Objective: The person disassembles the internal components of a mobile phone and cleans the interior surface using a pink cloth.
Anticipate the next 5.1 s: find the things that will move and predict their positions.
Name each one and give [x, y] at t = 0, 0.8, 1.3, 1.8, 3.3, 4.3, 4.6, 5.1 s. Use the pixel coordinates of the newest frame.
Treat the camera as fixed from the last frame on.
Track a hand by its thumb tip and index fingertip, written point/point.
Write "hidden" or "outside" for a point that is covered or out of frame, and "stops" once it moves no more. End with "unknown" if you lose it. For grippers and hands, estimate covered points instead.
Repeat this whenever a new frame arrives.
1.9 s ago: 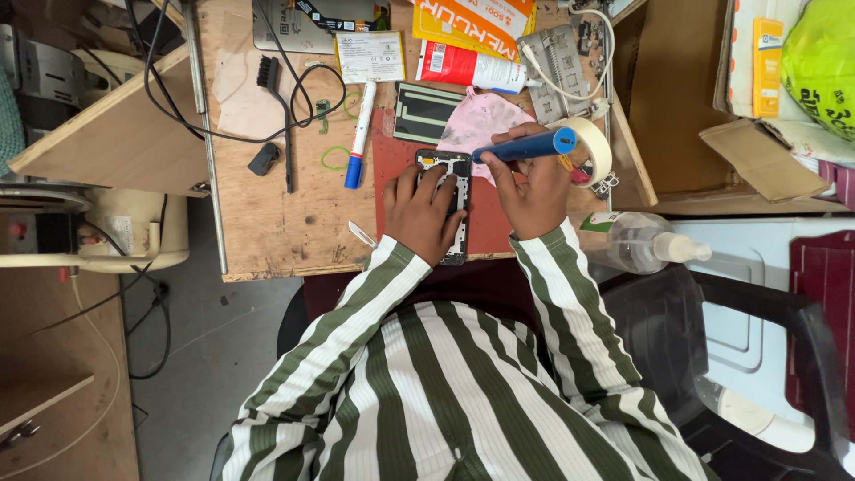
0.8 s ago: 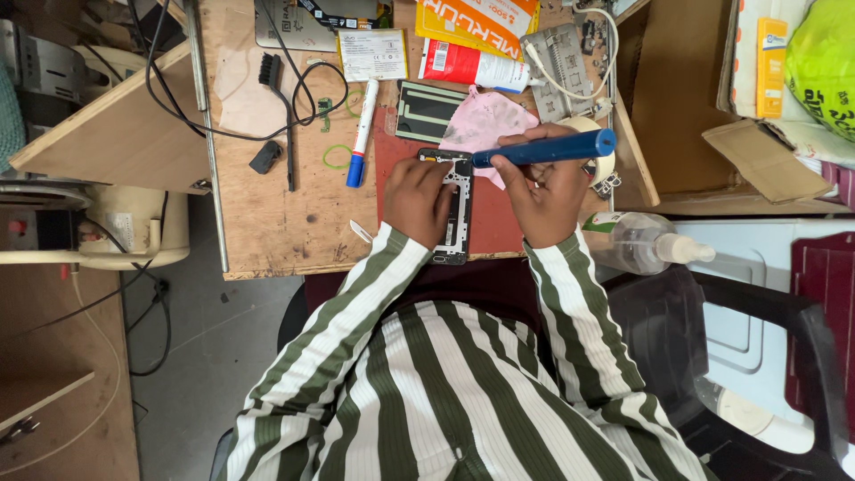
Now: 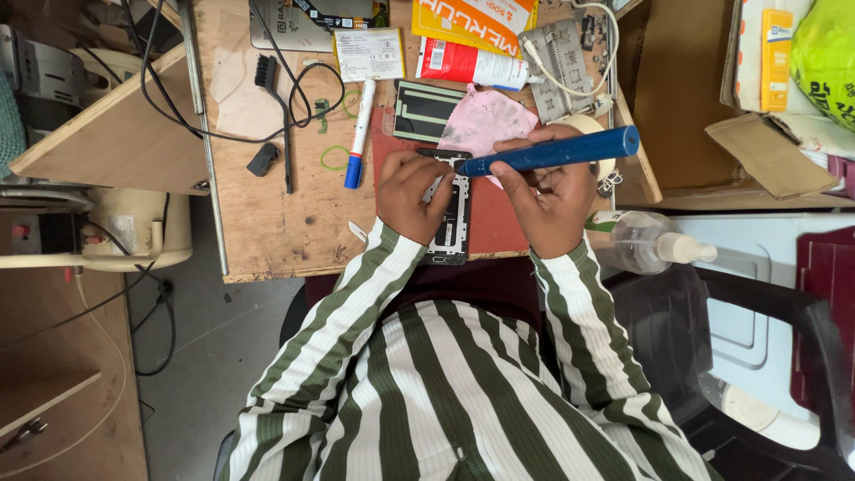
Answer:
blue electric screwdriver: [548, 154] [533, 142] [520, 142] [516, 143] [512, 134] stops
left hand: [449, 178]/[448, 168] [443, 194]/[443, 172] [442, 203]/[441, 180] [443, 203]/[440, 180] [443, 204]/[440, 179] [443, 205]/[439, 180] [458, 214]/[449, 184] [462, 216]/[454, 185]
right hand: [496, 167]/[533, 136] [490, 152]/[520, 127] [481, 153]/[508, 131] [479, 154]/[505, 129] [477, 143]/[502, 131] [474, 144]/[499, 135] stops

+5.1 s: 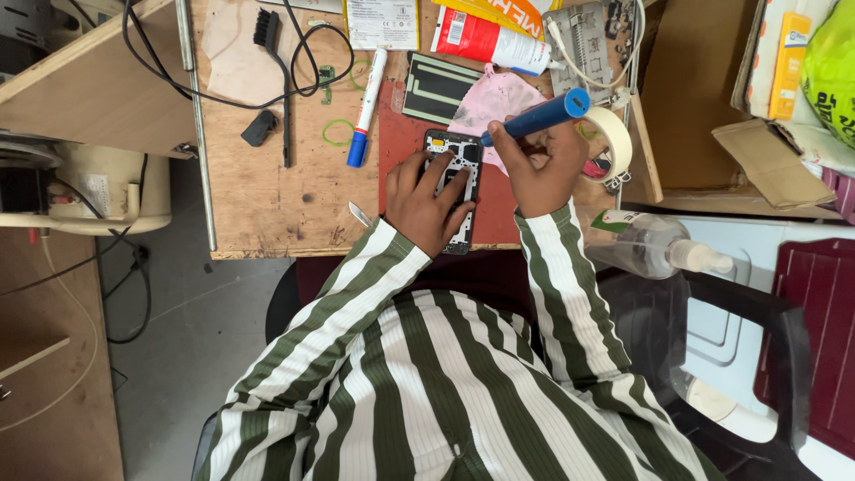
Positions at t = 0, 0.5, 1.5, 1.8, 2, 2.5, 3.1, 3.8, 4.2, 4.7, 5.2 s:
blue electric screwdriver: [536, 119] [541, 122] [544, 117] [541, 121] [542, 121] [539, 122] [538, 120] [530, 122] [530, 124] [576, 131] [572, 147]
left hand: [470, 206]/[464, 173] [468, 207]/[464, 172] [469, 206]/[462, 170] [469, 205]/[463, 170] [469, 205]/[463, 170] [469, 203]/[464, 170] [469, 206]/[463, 172] [471, 204]/[475, 155] [470, 205]/[471, 154] [471, 202]/[475, 154] [443, 200]/[441, 174]
right hand: [495, 126]/[515, 129] [495, 128]/[525, 122] [500, 120]/[522, 126] [498, 122]/[520, 126] [499, 122]/[521, 123] [496, 125]/[519, 130] [495, 124]/[521, 129] [491, 127]/[517, 131] [487, 130]/[510, 137] [526, 128]/[553, 139] [525, 141]/[556, 138]

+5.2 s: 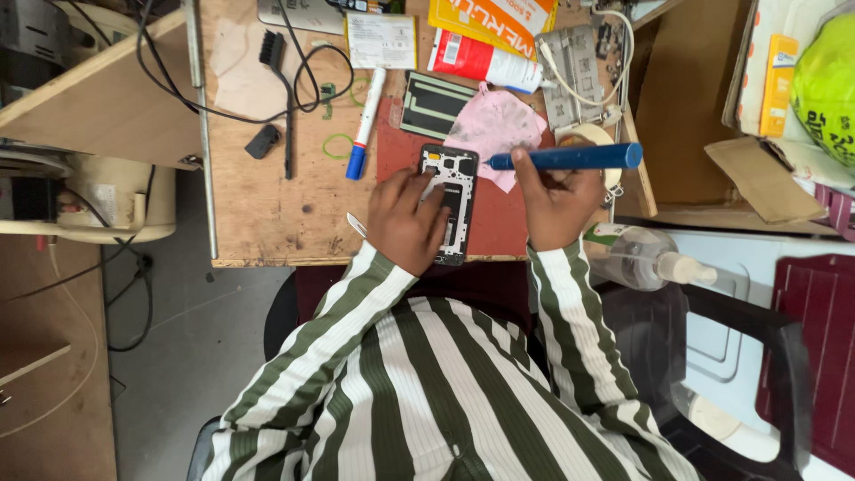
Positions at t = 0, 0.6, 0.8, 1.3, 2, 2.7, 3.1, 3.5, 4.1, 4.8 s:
blue electric screwdriver: [564, 158] [556, 179] [553, 179] [547, 178] [600, 207] [597, 215] [589, 228] [592, 217] [492, 122] [475, 118]
left hand: [440, 209]/[438, 184] [378, 152]/[384, 144] [372, 154]/[381, 141] [402, 162]/[403, 164] [444, 187]/[440, 186] [435, 193]/[437, 190] [437, 192]/[438, 187] [435, 185]/[435, 177] [451, 216]/[443, 171] [455, 217]/[445, 171]
right hand: [519, 152]/[549, 150] [516, 174]/[543, 186] [513, 175]/[535, 192] [505, 176]/[525, 186] [545, 197]/[576, 190] [529, 204]/[561, 206] [512, 206]/[551, 210] [522, 196]/[556, 201] [447, 128]/[469, 114] [434, 127]/[461, 122]

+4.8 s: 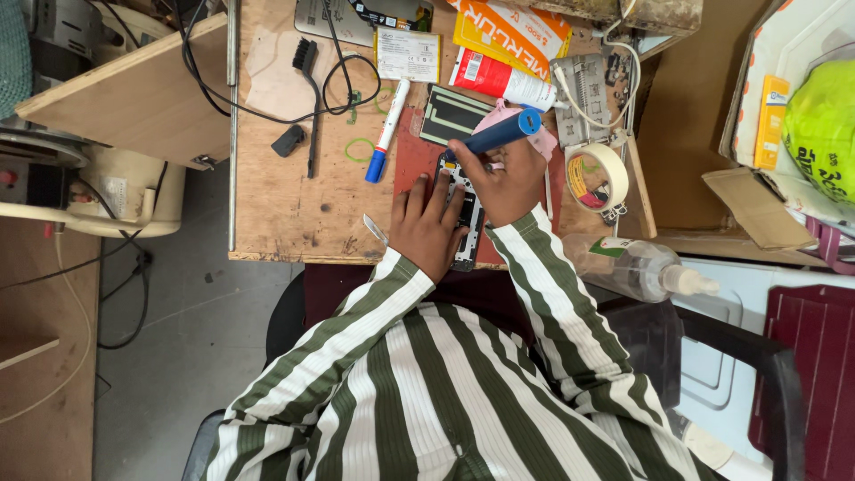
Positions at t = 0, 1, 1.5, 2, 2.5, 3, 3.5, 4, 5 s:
blue electric screwdriver: [494, 136] [487, 130] [491, 125] [494, 123] [495, 124] [583, 138] [605, 203] [577, 210] [579, 211]
left hand: [466, 230]/[459, 186] [466, 229]/[459, 185] [465, 228]/[460, 186] [465, 229]/[459, 185] [465, 229]/[459, 184] [464, 230]/[460, 185] [379, 179]/[377, 168] [395, 175]/[395, 171] [407, 186]/[416, 187]
right hand: [455, 143]/[480, 139] [452, 137]/[474, 139] [454, 135]/[476, 139] [455, 134]/[476, 136] [456, 134]/[475, 136] [521, 128]/[542, 131] [553, 188]/[585, 192] [534, 200]/[554, 207] [530, 203]/[558, 202]

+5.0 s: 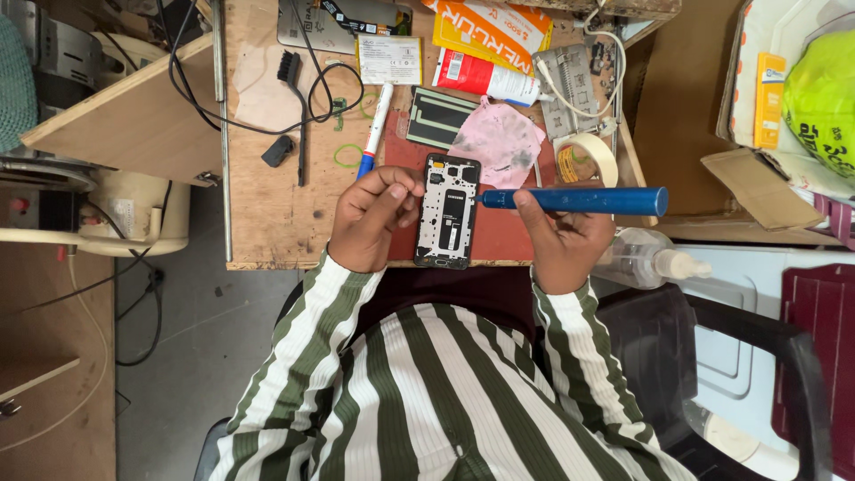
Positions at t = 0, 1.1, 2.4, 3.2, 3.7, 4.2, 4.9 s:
blue electric screwdriver: [572, 200] [581, 198] [596, 198] stops
opened mobile phone: [448, 211] [453, 212] [478, 215] stops
white marker with blue cap: [375, 132] [375, 132] [375, 132] [375, 132] [348, 111] [340, 111] [340, 111]
black panel with pale green stripes: [442, 119] [442, 119] [442, 119] [442, 119] [442, 119] [442, 119] [492, 79]
left hand: [399, 187]/[408, 187] [482, 239]/[443, 171] [501, 248]/[484, 204] [422, 191]/[409, 181] [345, 146]/[332, 135] [411, 133]/[405, 117] [457, 59]/[462, 20]
right hand: [522, 195]/[550, 193] [534, 194]/[561, 197] [551, 190]/[578, 196] stops

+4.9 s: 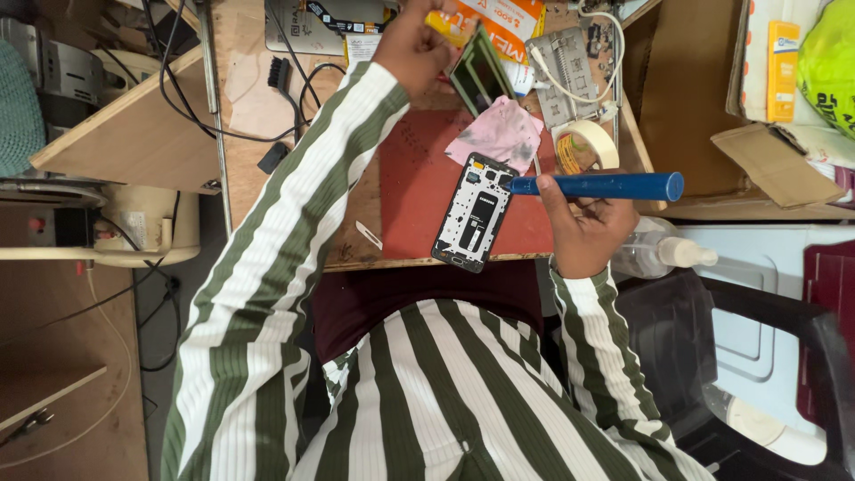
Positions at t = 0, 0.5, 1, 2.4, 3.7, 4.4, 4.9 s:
blue electric screwdriver: [594, 186] [604, 189] [589, 186] [608, 187] [608, 198] [608, 197] [617, 223]
opened mobile phone: [474, 212] [474, 212] [472, 213] [469, 215] [449, 180] stops
left hand: [445, 54]/[447, 14] [429, 69]/[445, 43] [454, 277]/[466, 237] [460, 261]/[468, 249] [462, 242]/[462, 231] [379, 158]/[376, 156] [431, 192]/[436, 196]
right hand: [546, 179]/[572, 184] [553, 182]/[580, 184] [539, 182]/[564, 183] [559, 176]/[590, 185] [555, 184]/[590, 185] [553, 185]/[583, 190] [558, 213]/[582, 208]

